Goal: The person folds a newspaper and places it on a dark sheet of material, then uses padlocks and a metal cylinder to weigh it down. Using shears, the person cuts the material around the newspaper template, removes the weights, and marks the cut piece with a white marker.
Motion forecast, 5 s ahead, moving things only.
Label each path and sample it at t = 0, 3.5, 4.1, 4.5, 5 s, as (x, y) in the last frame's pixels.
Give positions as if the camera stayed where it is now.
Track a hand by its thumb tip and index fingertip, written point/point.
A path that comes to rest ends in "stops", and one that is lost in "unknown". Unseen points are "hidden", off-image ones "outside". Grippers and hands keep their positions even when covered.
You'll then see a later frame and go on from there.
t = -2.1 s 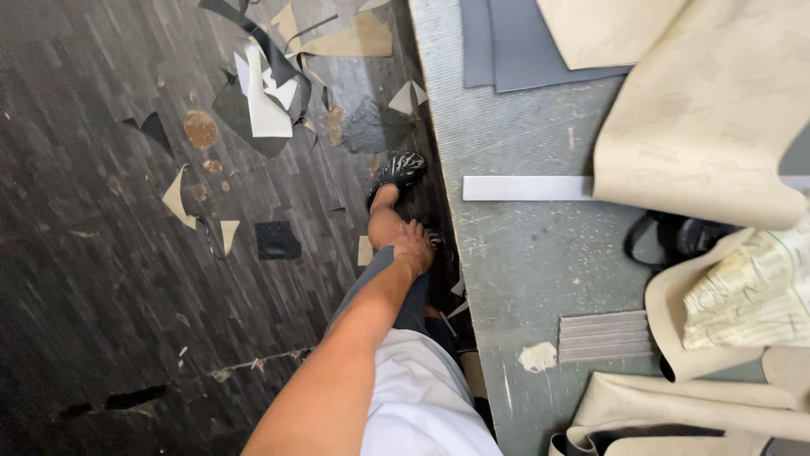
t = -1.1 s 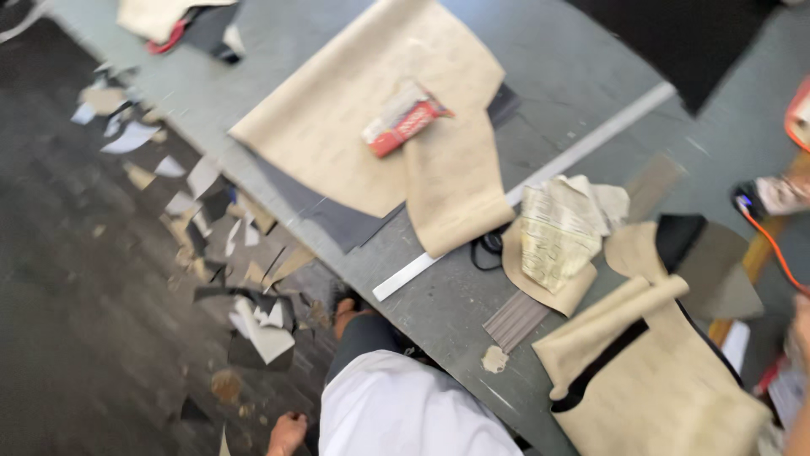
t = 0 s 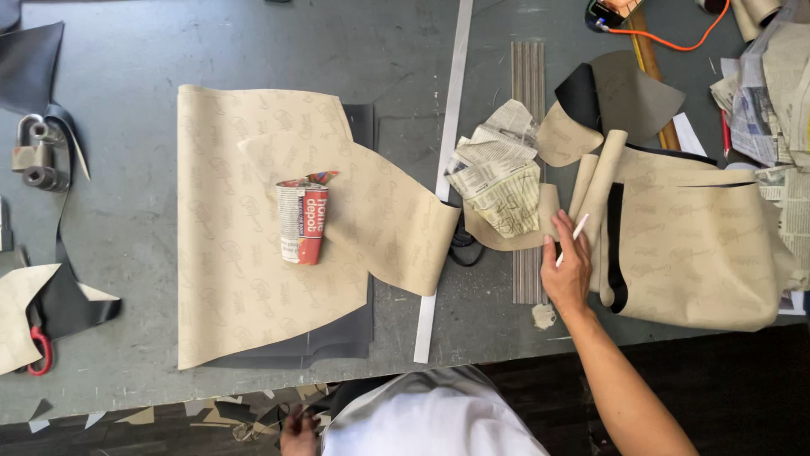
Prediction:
white marker: (572, 239) (644, 191) stops
left hand: (300, 389)/(292, 380) (181, 374)/(130, 413) stops
right hand: (547, 240)/(554, 216) (621, 189)/(624, 172) stops

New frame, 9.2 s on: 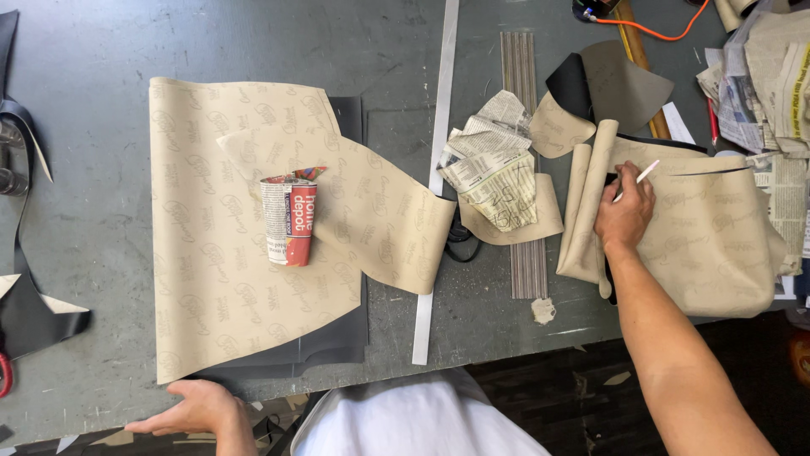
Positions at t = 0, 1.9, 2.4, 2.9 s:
left hand: (164, 387)/(105, 433) outside/(107, 454) outside outside
right hand: (615, 181)/(616, 164) outside unknown

